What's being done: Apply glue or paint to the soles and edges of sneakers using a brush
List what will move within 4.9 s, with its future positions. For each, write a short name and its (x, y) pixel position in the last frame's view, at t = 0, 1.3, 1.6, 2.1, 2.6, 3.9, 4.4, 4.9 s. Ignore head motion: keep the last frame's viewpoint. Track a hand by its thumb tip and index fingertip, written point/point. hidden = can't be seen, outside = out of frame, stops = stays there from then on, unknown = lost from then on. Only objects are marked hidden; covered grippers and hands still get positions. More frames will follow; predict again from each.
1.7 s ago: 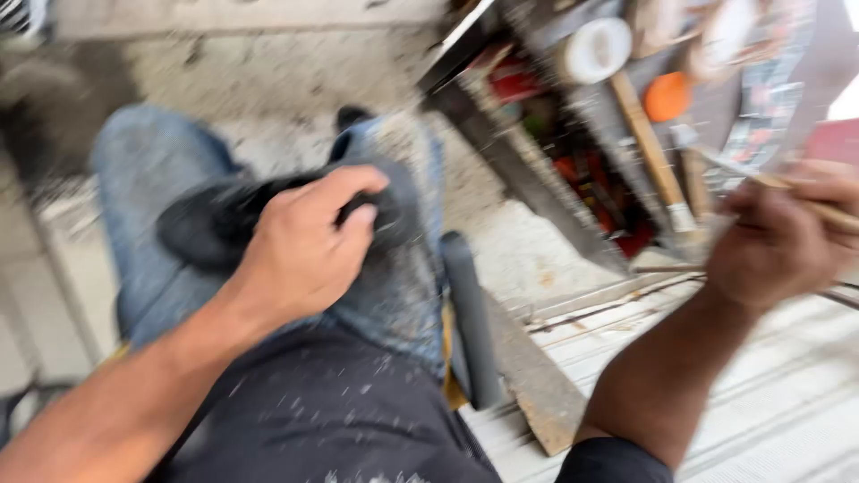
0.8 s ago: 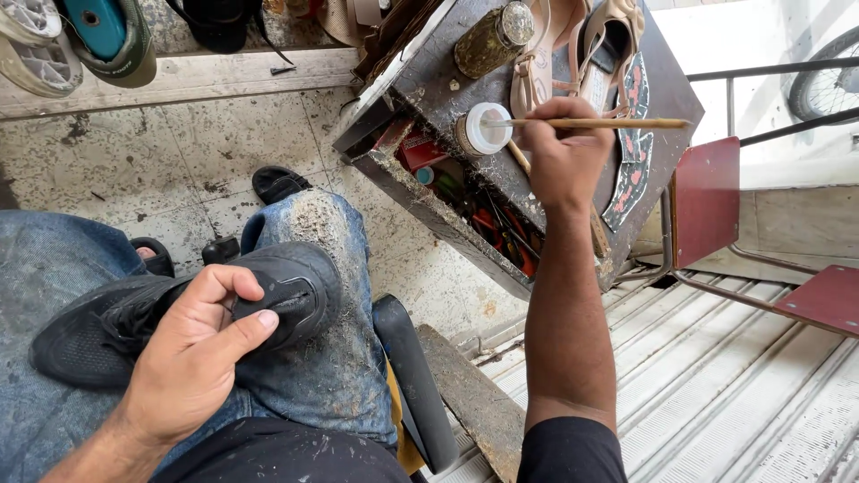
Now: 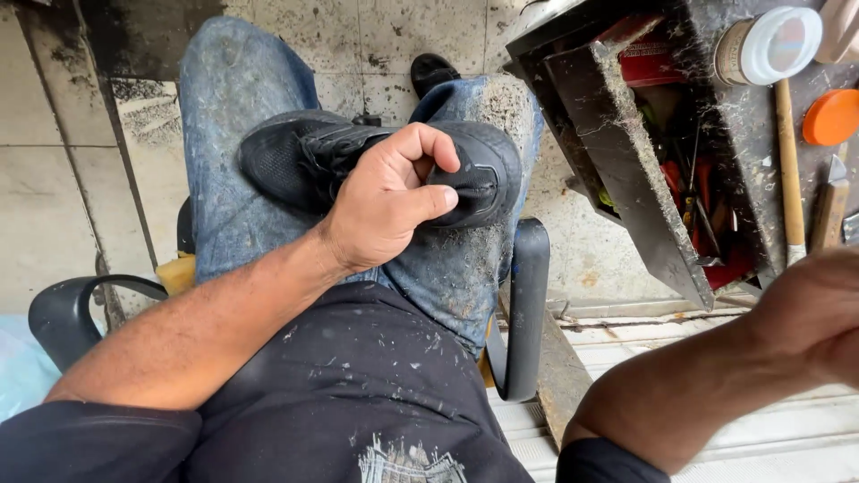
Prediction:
thin long wooden paintbrush: hidden (621, 264) (630, 259) (634, 256) (648, 241) (624, 262) (756, 262) outside
left hand: (453, 201)/(451, 168) (446, 208)/(453, 167) (444, 208)/(453, 167) (441, 207)/(455, 165) (441, 207)/(451, 171) (438, 209)/(452, 171) (445, 202)/(451, 165) (426, 192)/(416, 182)
right hand: outside/(851, 303) (521, 226)/(542, 239) (524, 223)/(547, 234) (514, 220)/(537, 235) (528, 222)/(552, 233) (513, 220)/(531, 237) (648, 185)/(674, 213) (838, 57)/(844, 47)

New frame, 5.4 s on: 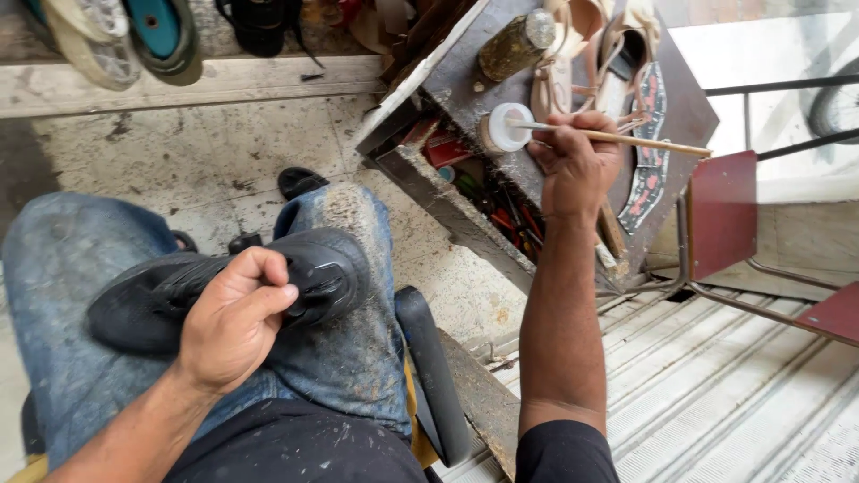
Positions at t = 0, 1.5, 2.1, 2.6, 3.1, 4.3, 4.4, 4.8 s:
black sneaker: (201, 288) (199, 326) stops
thin long wooden paintbrush: (608, 137) (452, 336) (458, 330) (445, 336) (463, 318) (457, 330) (466, 326) (460, 321)
left hand: (292, 293)/(278, 283) (294, 328)/(286, 313) (295, 325)/(292, 306) (295, 325)/(294, 306) (292, 330)/(288, 313) (295, 332)/(289, 313) (295, 333)/(289, 314) (291, 337)/(285, 321)
right hand: (557, 131)/(575, 125) (367, 330)/(387, 333) (371, 319)/(391, 323) (349, 330)/(362, 342) (370, 317)/(388, 324) (359, 330)/(371, 348) (364, 325)/(371, 343) (366, 326)/(371, 344)

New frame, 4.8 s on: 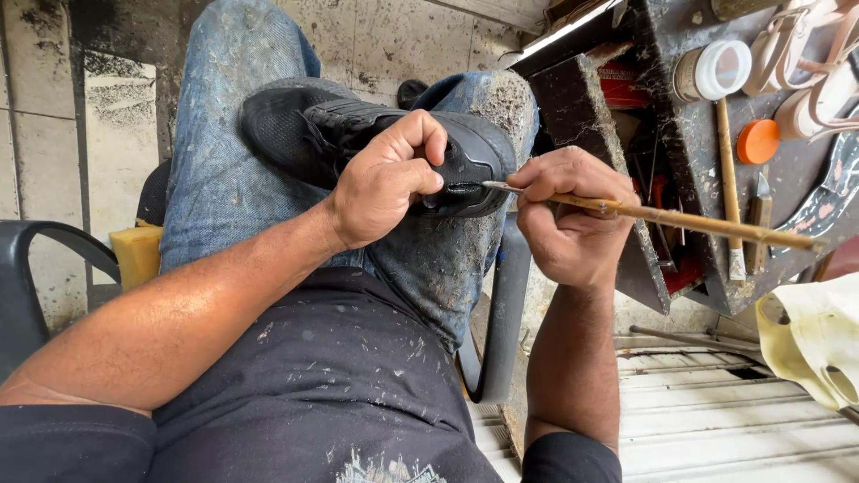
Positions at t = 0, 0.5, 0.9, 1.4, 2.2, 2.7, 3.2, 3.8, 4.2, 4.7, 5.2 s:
black sneaker: (357, 134) (356, 136) (356, 136) (356, 136) (363, 131) (378, 133) (383, 133) (381, 130) (382, 127) stops
thin long wooden paintbrush: (647, 213) (633, 224) (640, 218) (623, 221) (627, 194) (573, 205) (553, 216) (538, 216) (532, 217) (557, 235) (518, 262)
left hand: (434, 185)/(438, 164) (436, 185)/(439, 162) (435, 185)/(439, 159) (434, 184)/(440, 159) (456, 203)/(476, 140) (475, 186)/(491, 162) (480, 177)/(488, 171) (481, 176)/(481, 169) (469, 178)/(471, 166) (461, 188)/(489, 129) (460, 193)/(480, 138)
right hand: (526, 192)/(530, 208) (514, 200)/(523, 216) (518, 193)/(525, 210) (504, 195)/(518, 211) (524, 191)/(541, 173) (481, 183)/(532, 140) (478, 176)/(527, 144) (480, 169)/(523, 138) (480, 172)/(519, 143) (500, 184)/(541, 160) (500, 198)/(508, 169)

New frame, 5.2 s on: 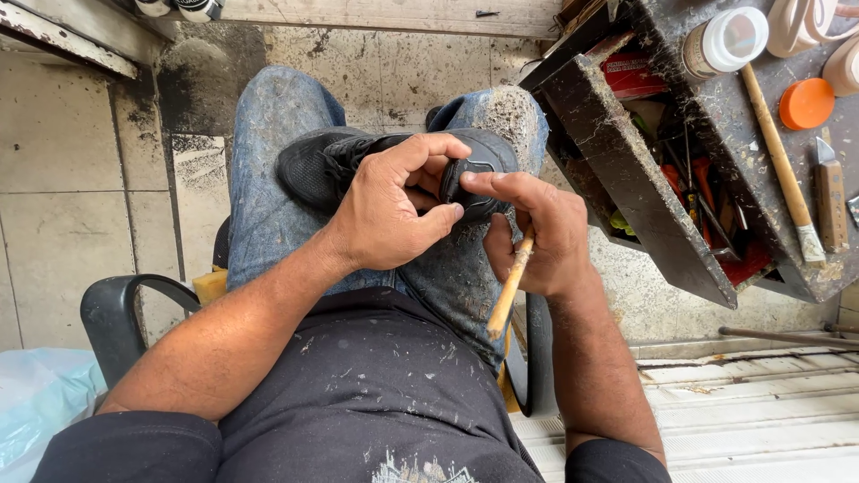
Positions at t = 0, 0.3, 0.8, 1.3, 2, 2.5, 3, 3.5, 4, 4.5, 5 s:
black sneaker: (373, 156) (371, 156) (392, 157) (394, 153) (394, 159) (391, 161) (391, 162) (390, 165) (379, 176) (381, 168) (378, 164)
thin long wooden paintbrush: (518, 266) (753, 243) (608, 249) (537, 238) (527, 240) (552, 231) (548, 226) (614, 233) outside outside outside
left hand: (456, 207)/(467, 154) (461, 218)/(469, 147) (462, 194)/(492, 123) (468, 206)/(480, 145) (459, 218)/(475, 178) (456, 218)/(466, 170) (455, 221)/(462, 173) (463, 219)/(469, 159) (469, 210)/(470, 172) (463, 210)/(471, 166) (462, 207)/(473, 158)
right hand: (496, 207)/(491, 179) (702, 199)/(650, 175) (553, 203)/(573, 195) (477, 188)/(520, 178) (465, 189)/(510, 188) (485, 195)/(537, 185) (481, 195)/(536, 183) (548, 196)/(601, 185) (846, 104)/(852, 86) (774, 33)/(771, 30) (817, 34)/(836, 31)

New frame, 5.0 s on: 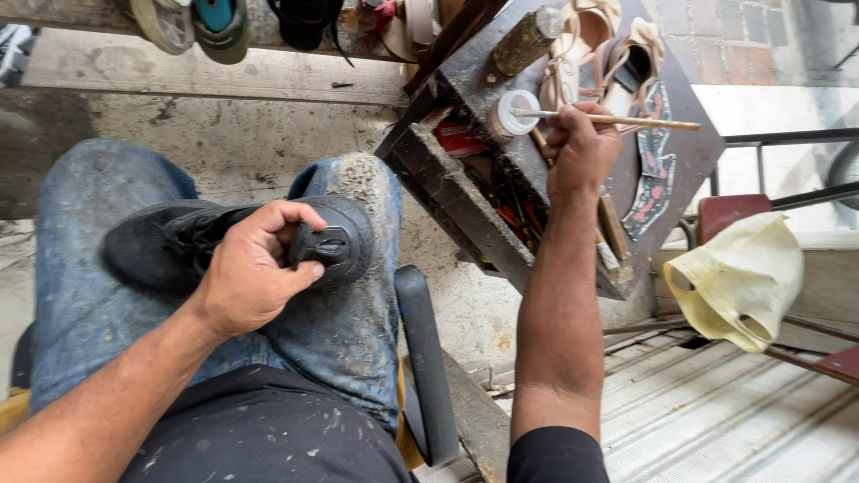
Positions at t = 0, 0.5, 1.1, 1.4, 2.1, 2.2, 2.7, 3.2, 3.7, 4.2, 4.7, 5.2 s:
black sneaker: (221, 239) (228, 239) (219, 248) (218, 246) (219, 248) (218, 246) (218, 246) (216, 246) (218, 246) (219, 243) (258, 305) (226, 323)
thin long wooden paintbrush: (604, 119) (505, 237) (440, 254) (437, 246) (433, 262) (435, 270) (445, 267) (462, 271) (443, 268) (429, 263) (488, 328) (367, 369)
left hand: (321, 269)/(324, 222) (318, 269)/(323, 231) (317, 273)/(323, 231) (317, 274)/(321, 232) (317, 274)/(321, 233) (318, 274)/(322, 233) (318, 277)/(322, 236) (317, 277)/(321, 236) (318, 275)/(322, 234) (318, 273)/(322, 231) (230, 287)/(304, 267) (257, 304)/(278, 286)
right hand: (565, 110)/(575, 109) (485, 238)/(502, 224) (396, 248)/(415, 243) (393, 243)/(412, 238) (375, 249)/(393, 253) (369, 255)/(391, 261) (383, 254)/(400, 261) (395, 253)/(410, 262) (384, 251)/(401, 258) (366, 251)/(385, 256) (514, 333)/(509, 321) (324, 345)/(343, 349)

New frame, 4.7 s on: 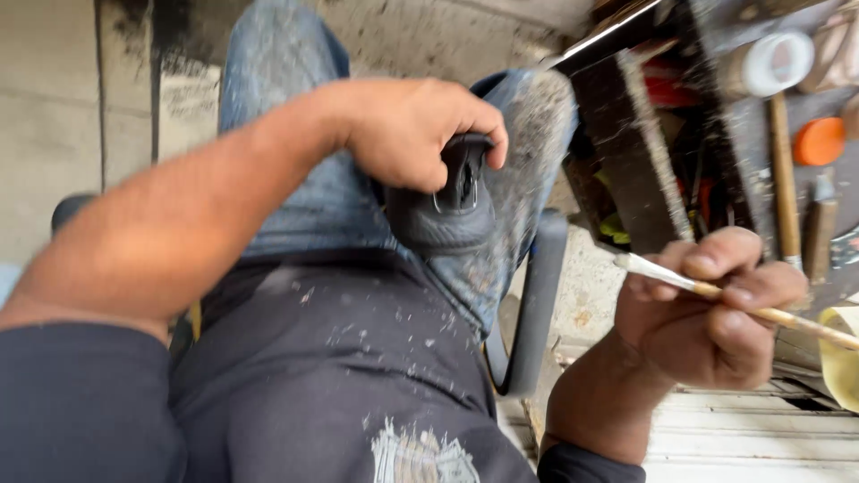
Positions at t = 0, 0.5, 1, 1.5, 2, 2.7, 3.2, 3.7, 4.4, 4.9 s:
black sneaker: (440, 195) (394, 203) (397, 204) (397, 206) (400, 209) (402, 207) (398, 213) (438, 141) (442, 134) (444, 131)
thin long wooden paintbrush: (738, 301) (576, 295) (528, 283) (537, 277) (554, 251) (553, 248) (657, 285) (437, 287) (441, 269) (441, 269)
left hand: (425, 168)/(491, 171) (428, 194)/(449, 183) (433, 182)/(445, 178) (436, 178)/(444, 176) (429, 202)/(447, 174) (434, 202)/(447, 173) (427, 206)/(451, 175) (428, 124)/(434, 51) (433, 165)/(435, 110) (435, 159)/(443, 125)
right hand: (726, 316)/(734, 301) (490, 255)/(509, 265) (458, 232)/(476, 247) (451, 239)/(467, 258) (460, 221)/(476, 244) (454, 225)/(471, 240) (609, 236)/(608, 241) (460, 301)/(457, 275) (450, 159)/(528, 97) (450, 154)/(509, 105)

